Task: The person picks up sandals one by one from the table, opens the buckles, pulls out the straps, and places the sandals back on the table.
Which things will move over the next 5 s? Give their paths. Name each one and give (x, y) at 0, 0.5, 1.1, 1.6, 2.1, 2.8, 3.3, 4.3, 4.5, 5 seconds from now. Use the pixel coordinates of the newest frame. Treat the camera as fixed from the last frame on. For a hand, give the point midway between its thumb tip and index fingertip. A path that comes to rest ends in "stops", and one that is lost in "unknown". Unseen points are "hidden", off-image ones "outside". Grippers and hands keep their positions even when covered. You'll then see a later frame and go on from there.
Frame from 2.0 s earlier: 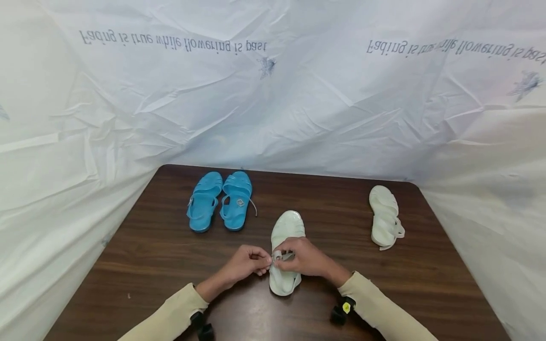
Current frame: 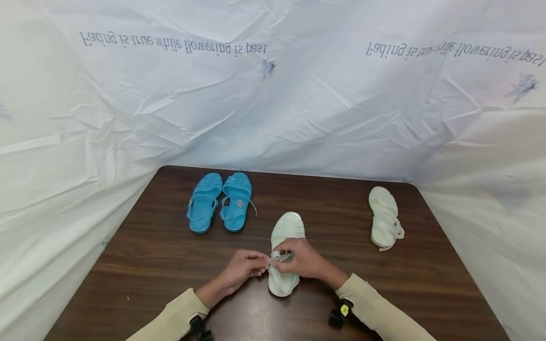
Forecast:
left hand: (272, 264) (272, 264) (272, 265) (273, 264) (274, 263) (279, 263) (277, 263) (267, 250) (277, 255) (284, 262)
right hand: (274, 264) (274, 263) (274, 266) (268, 253) (278, 255) (278, 261) (284, 256) (270, 256) (279, 254) (283, 258)

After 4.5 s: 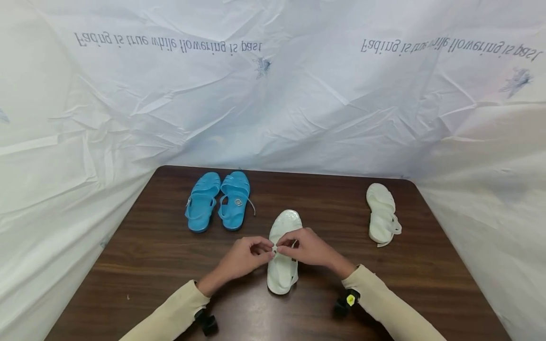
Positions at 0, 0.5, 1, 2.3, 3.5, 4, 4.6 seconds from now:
right hand: (277, 252) (282, 255) (284, 257) (277, 255) (303, 247) (279, 242) (274, 248)

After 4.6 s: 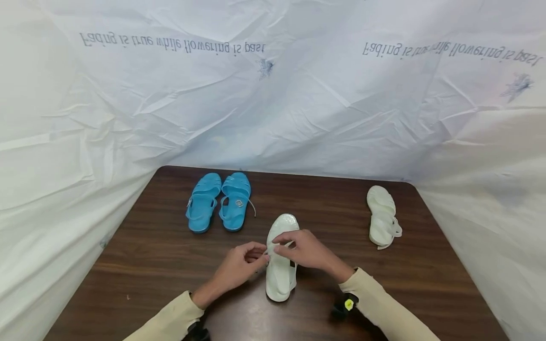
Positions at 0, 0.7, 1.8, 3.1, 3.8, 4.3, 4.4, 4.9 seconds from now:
white sandal: (282, 258) (282, 257) (297, 241) (351, 209) (355, 213) stops
white sandal: (382, 216) (382, 216) (382, 216) (382, 216) (382, 216) (384, 216) (384, 216) (392, 206)
left hand: (269, 254) (275, 261) (284, 242) (346, 208) (353, 214) (347, 216) (345, 216) (342, 211)
right hand: (275, 249) (291, 267) (310, 249) (401, 218) (399, 224) (405, 221) (407, 219) (416, 208)

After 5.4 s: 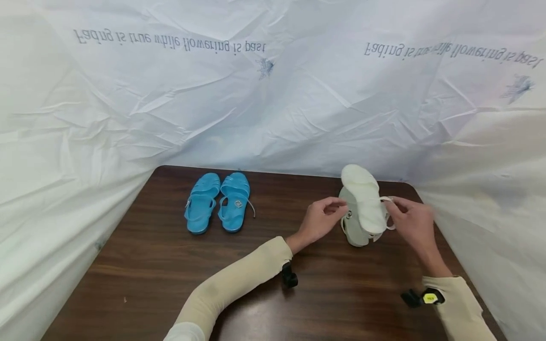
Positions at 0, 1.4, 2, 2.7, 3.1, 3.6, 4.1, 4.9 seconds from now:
white sandal: (365, 199) (291, 245) (285, 252) (284, 252) (283, 251) (282, 252) stops
left hand: (350, 206) (294, 246) (287, 257) (285, 257) (287, 258) (294, 258) (300, 266) (290, 272)
right hand: (391, 201) (308, 246) (298, 259) (296, 261) (296, 261) (298, 266) (296, 273) (293, 275)

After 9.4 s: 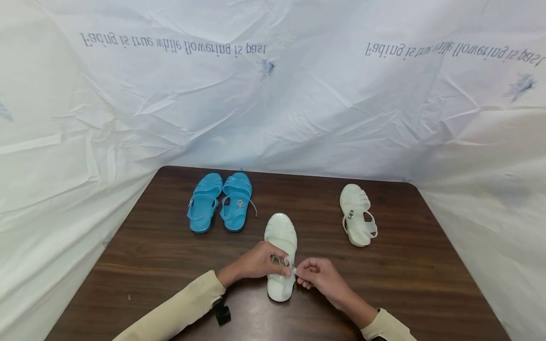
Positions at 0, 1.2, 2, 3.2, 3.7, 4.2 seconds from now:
left hand: (294, 275) (292, 276) (293, 274) (304, 268) (295, 250) (287, 265)
right hand: (297, 276) (294, 276) (293, 273) (291, 275) (280, 271) (285, 273)

